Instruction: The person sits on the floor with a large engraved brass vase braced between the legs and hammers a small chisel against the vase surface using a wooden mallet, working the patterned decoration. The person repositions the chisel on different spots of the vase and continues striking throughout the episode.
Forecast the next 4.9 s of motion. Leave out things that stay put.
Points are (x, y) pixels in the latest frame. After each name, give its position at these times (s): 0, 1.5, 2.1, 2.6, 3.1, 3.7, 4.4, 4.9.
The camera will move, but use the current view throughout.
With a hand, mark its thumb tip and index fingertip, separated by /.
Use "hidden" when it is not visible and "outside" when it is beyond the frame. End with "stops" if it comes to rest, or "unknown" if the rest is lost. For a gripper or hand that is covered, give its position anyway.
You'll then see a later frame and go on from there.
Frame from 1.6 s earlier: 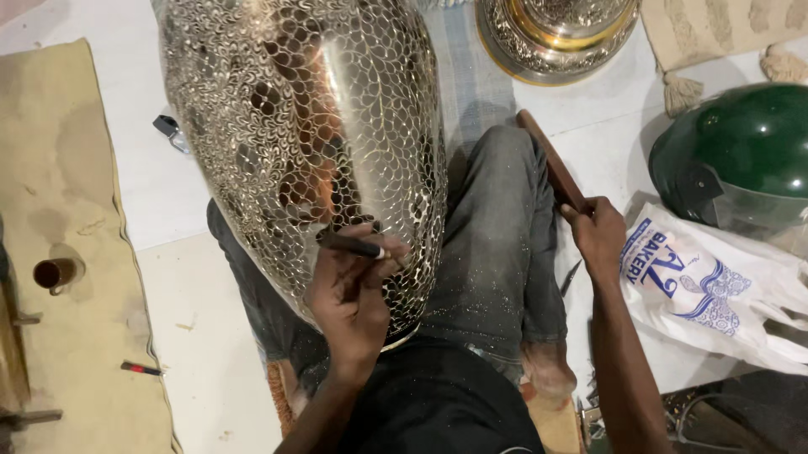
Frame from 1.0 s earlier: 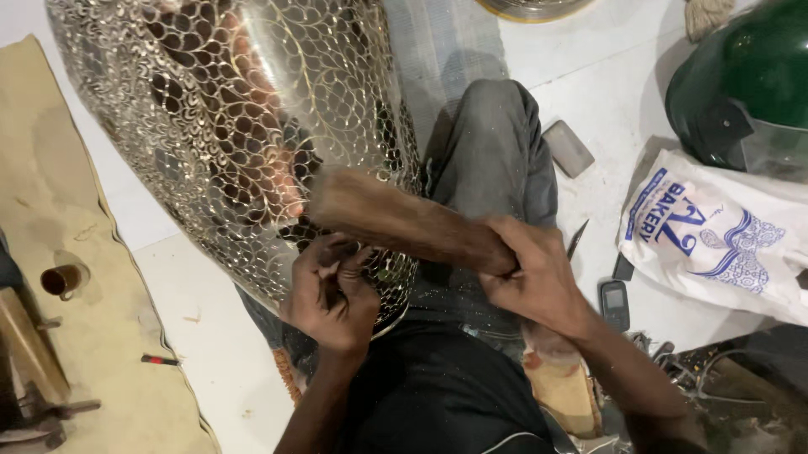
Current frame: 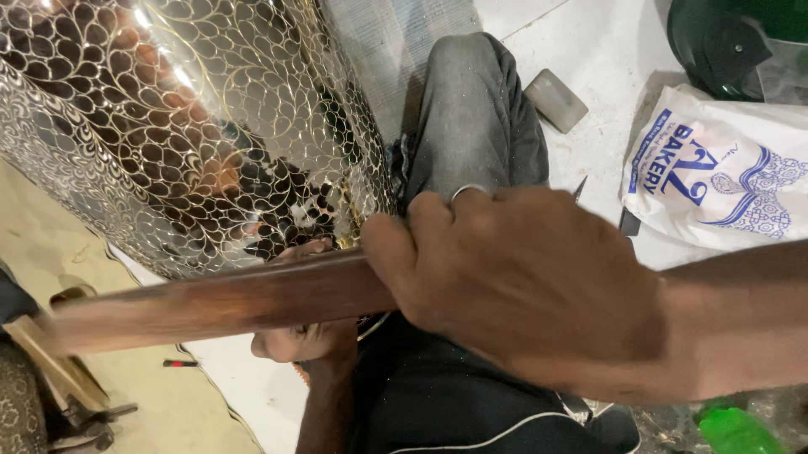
wooden mallet stick: (271, 295) (224, 281) (244, 263) (239, 256) (204, 263) (208, 224) (202, 299) (188, 272)
left hand: (330, 272)/(289, 256) (317, 258)/(293, 247) (320, 261)/(288, 250) (298, 268)/(290, 252) (296, 281)/(297, 307) (288, 285)/(278, 260) (299, 270)/(290, 263) (308, 273)/(300, 275)
right hand: (427, 252)/(444, 234) (395, 255)/(370, 223) (423, 229)/(422, 217) (427, 233)/(415, 209) (420, 245)/(389, 200) (434, 251)/(410, 220) (392, 278)/(372, 241) (387, 270)/(361, 222)

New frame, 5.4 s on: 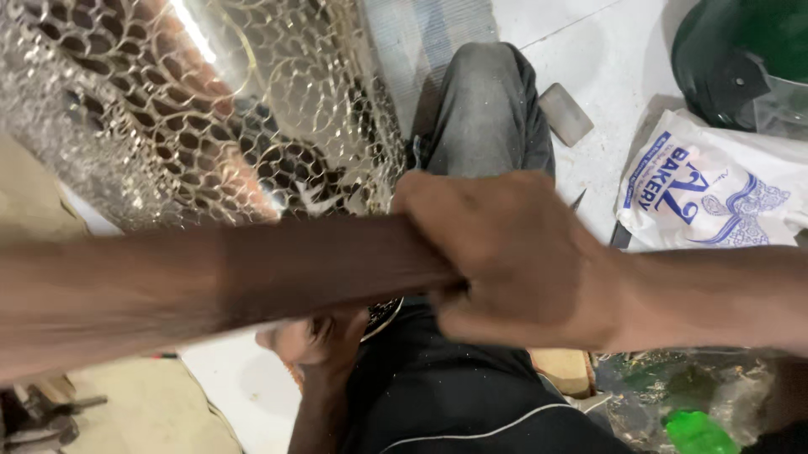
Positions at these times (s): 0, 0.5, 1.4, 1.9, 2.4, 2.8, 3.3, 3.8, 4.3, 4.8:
wooden mallet stick: (227, 280) (193, 238) (234, 279) (332, 240) (426, 166) (407, 185) (352, 228) (339, 212) (360, 204) (399, 200)
small metal chisel: (319, 327) (317, 318) (319, 318) (325, 289) (332, 251) (366, 251) hidden hidden hidden hidden
left hand: (348, 288)/(327, 274) (322, 287)/(323, 277) (319, 292)/(321, 295) (324, 291)/(328, 273) (318, 260)/(329, 224) (328, 275)/(348, 228) (331, 278)/(343, 267) (334, 285)/(333, 284) (326, 279)/(333, 276) (319, 279)/(343, 231)
right hand: (435, 282)/(433, 244) (415, 278)/(399, 239) (475, 276)/(457, 250) (523, 270)/(508, 243) (430, 254)/(445, 245) (492, 241)/(485, 209) (506, 250)/(503, 216) (495, 246)/(497, 219) (491, 251)/(494, 226) (511, 251)/(502, 225)

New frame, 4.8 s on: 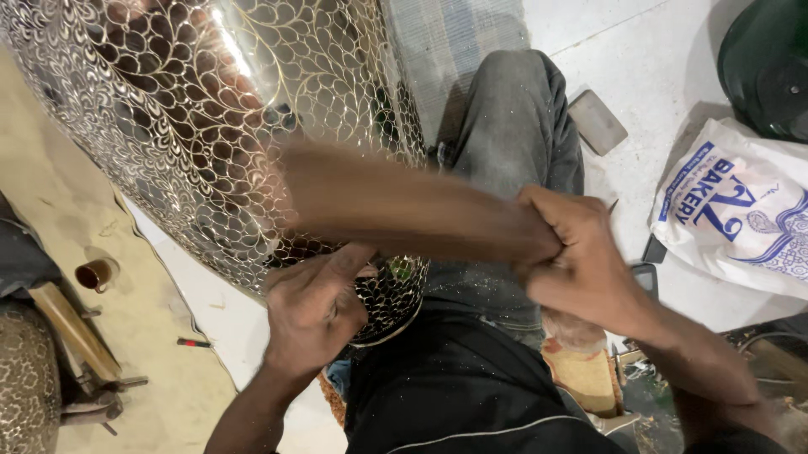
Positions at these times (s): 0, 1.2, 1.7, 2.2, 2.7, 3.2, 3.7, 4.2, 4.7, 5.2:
wooden mallet stick: (417, 212) (352, 145) (348, 228) (348, 218) (385, 197) (504, 160) (511, 178) (278, 256) (229, 309) (161, 405)
small metal chisel: hidden (367, 244) (371, 243) (375, 243) (379, 243) (383, 246) (274, 277) (296, 307) (317, 326) (321, 268)
left hand: (337, 285)/(360, 242) (341, 285)/(350, 237) (339, 291)/(355, 266) (340, 280)/(364, 255) (333, 283)/(357, 238) (324, 281)/(360, 238) (289, 275)/(268, 254) (312, 283)/(291, 279) (331, 284)/(303, 267) (336, 258)/(354, 240)
right hand: (526, 267)/(518, 241) (481, 247)/(489, 221) (501, 251)/(497, 216) (504, 252)/(490, 215) (489, 250)/(486, 218) (465, 239)/(495, 258) (437, 285)/(447, 273) (464, 304)/(442, 241) (450, 317)/(402, 232) (401, 360)/(370, 303)

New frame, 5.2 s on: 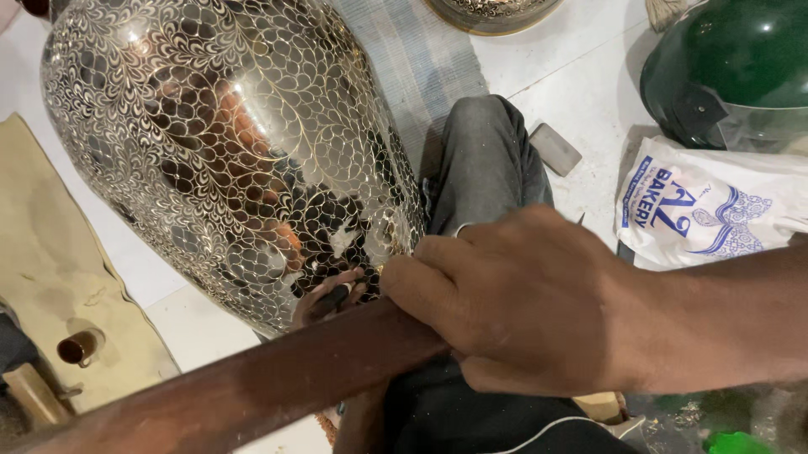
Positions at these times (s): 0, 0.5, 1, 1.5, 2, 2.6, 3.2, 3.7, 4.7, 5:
wooden mallet stick: (259, 388) (280, 339) (244, 360) (289, 314) (198, 328) (274, 297) (221, 314) (256, 306) (284, 309) (286, 298)
small metal chisel: (336, 296) (336, 308) (336, 322) (336, 338) (332, 342) (327, 340) (331, 341) (325, 346) (327, 337) (319, 335)
left hand: (351, 284)/(362, 268) (317, 311)/(299, 277) (320, 351)/(321, 289) (344, 294)/(334, 283) (335, 304)/(338, 307) (328, 310)/(320, 310) (330, 308)/(334, 295) (319, 310)/(322, 335) (319, 313)/(326, 306) (319, 308)/(311, 290)
right hand: (446, 331)/(416, 288) (442, 295)/(438, 261) (460, 318)/(435, 274) (452, 287)/(435, 259) (454, 299)/(426, 280) (448, 302)/(426, 259) (441, 314)/(423, 274) (458, 303)/(439, 274) (461, 293)/(442, 271) (475, 295)/(451, 266)

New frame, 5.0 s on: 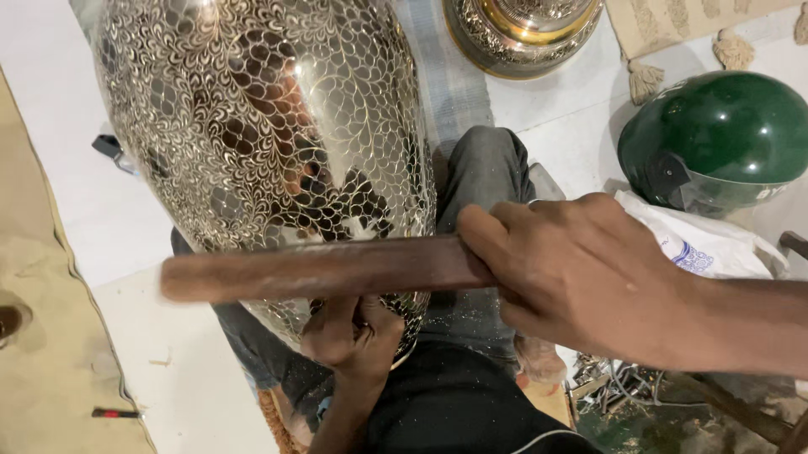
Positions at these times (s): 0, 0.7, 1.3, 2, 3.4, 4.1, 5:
wooden mallet stick: (341, 270) (357, 271) (347, 293) (363, 284) (341, 268) (457, 176) (421, 220)
small metal chisel: (359, 315) (362, 320) (362, 341) (363, 333) (346, 330) (430, 234) hidden
left hand: (360, 289)/(358, 269) (362, 289)/(365, 279) (375, 302)/(359, 272) (316, 322)/(356, 268) (343, 317)/(349, 322) (403, 253)/(426, 216) (406, 263)/(430, 223)
right hand: (531, 286)/(515, 255) (520, 287)/(515, 254) (514, 305)/(503, 243) (509, 296)/(505, 255) (526, 281)/(515, 257) (498, 262)/(515, 249) (573, 262)/(566, 233)

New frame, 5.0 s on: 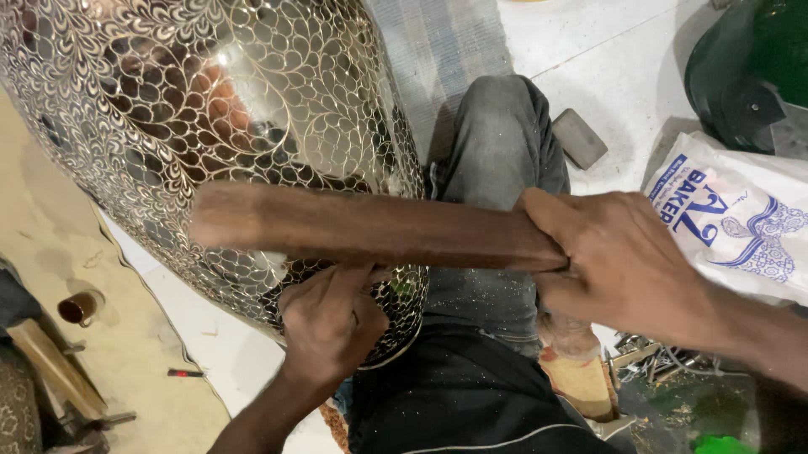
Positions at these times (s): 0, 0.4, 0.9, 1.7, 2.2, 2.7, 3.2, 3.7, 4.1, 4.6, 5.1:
wooden mallet stick: (379, 230) (376, 237) (357, 224) (365, 227) (362, 221) (355, 99) (340, 126) (323, 140) (349, 196) (339, 111) (329, 165)
left hand: (352, 290)/(370, 248) (364, 295)/(365, 291) (356, 286)/(367, 243) (357, 288)/(369, 249) (353, 290)/(360, 233) (348, 284)/(357, 223) (352, 287)/(359, 227) (343, 286)/(355, 236) (346, 289)/(355, 233) (347, 290)/(355, 227) (345, 291)/(355, 237)
right hand: (565, 273)/(556, 238) (554, 271)/(543, 233) (543, 264)/(536, 227) (540, 256)/(529, 228) (527, 245)/(513, 227) (501, 238)/(505, 213) (520, 249)/(529, 221) (520, 251)/(529, 228) (515, 243)/(501, 219) (516, 241)/(516, 208) (526, 256)/(508, 211)

